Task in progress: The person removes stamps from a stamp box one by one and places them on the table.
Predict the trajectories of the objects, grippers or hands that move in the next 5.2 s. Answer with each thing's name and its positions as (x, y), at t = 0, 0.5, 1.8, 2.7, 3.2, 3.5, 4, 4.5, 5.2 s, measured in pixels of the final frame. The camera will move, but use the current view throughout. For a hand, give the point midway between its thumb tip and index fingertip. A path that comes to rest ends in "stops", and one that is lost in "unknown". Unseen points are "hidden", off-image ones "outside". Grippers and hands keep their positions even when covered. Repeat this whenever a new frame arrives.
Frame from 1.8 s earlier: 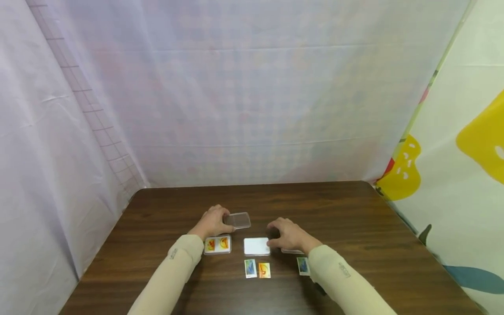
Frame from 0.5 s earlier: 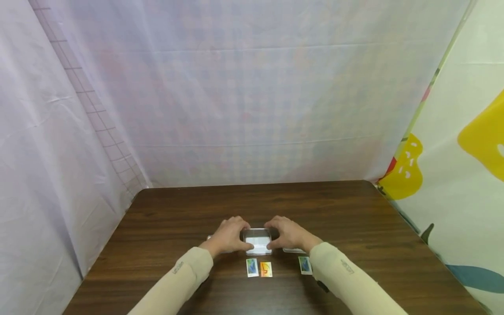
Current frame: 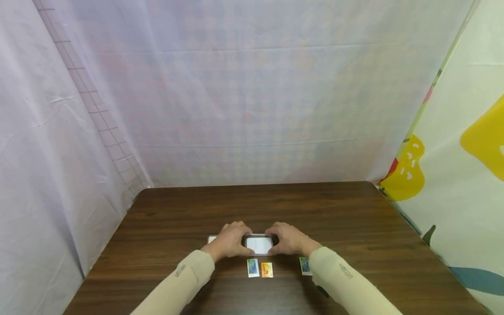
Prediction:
left hand: (260, 242) (260, 244) (261, 245) (260, 243) (259, 238) (251, 237) (237, 238) (223, 238) (221, 240)
right hand: (273, 241) (273, 242) (273, 243) (273, 242) (270, 238) (268, 237) (261, 239) (252, 240) (242, 239)

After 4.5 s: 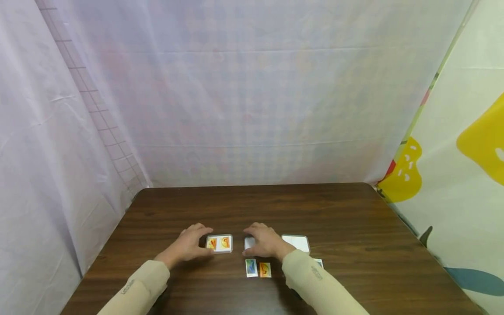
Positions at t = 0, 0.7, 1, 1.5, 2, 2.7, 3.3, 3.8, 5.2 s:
right hand: (251, 240) (241, 239) (237, 240) stops

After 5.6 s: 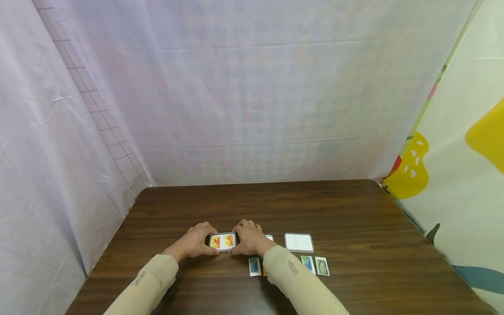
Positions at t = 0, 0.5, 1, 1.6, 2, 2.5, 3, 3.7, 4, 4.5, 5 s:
clear plastic box lid: (223, 242) (222, 243) (222, 244) (209, 236) (199, 236) (187, 240) (181, 242) (178, 242) (172, 240) stops
left hand: (226, 241) (226, 241) (225, 240) (214, 233) (203, 233) (190, 237) (184, 239) (187, 234) (193, 231) (206, 227) (217, 229)

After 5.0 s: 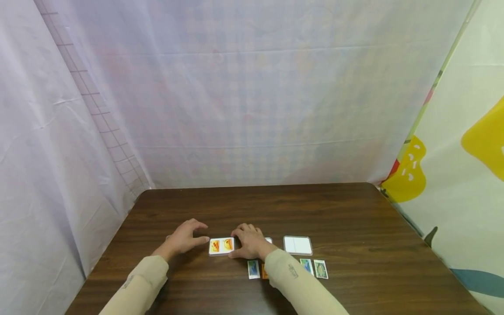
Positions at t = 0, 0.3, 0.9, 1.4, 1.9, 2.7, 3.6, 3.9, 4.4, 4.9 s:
orange and yellow stamp: (216, 246) (216, 246) (216, 246) (215, 246) (214, 244) (213, 243) (212, 245) (210, 248) (209, 259) (208, 263)
left hand: (216, 232) (220, 234) (221, 239) (221, 239) (220, 239) (219, 236) (217, 239) (216, 242) (214, 252) (214, 256)

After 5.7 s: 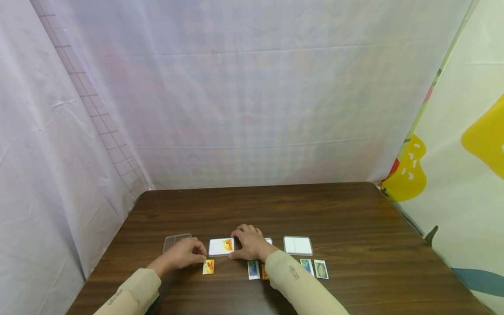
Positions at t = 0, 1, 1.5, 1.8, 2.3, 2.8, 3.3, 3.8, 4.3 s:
left hand: (214, 256) (225, 238) (229, 237) stops

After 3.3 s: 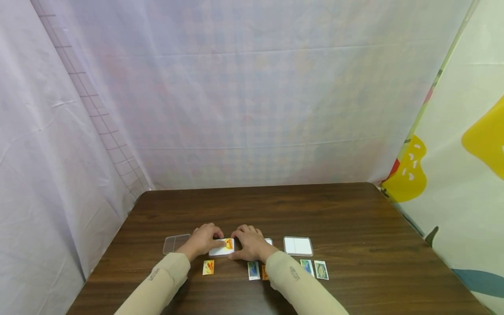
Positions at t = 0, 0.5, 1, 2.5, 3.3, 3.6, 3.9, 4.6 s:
orange and yellow stamp: (228, 245) (227, 245) (227, 244) (224, 239) (221, 248) (220, 254) (222, 260) (221, 265)
left hand: (232, 240) (232, 240) (232, 239) (227, 234) (223, 242) (223, 248) (225, 254) (225, 257)

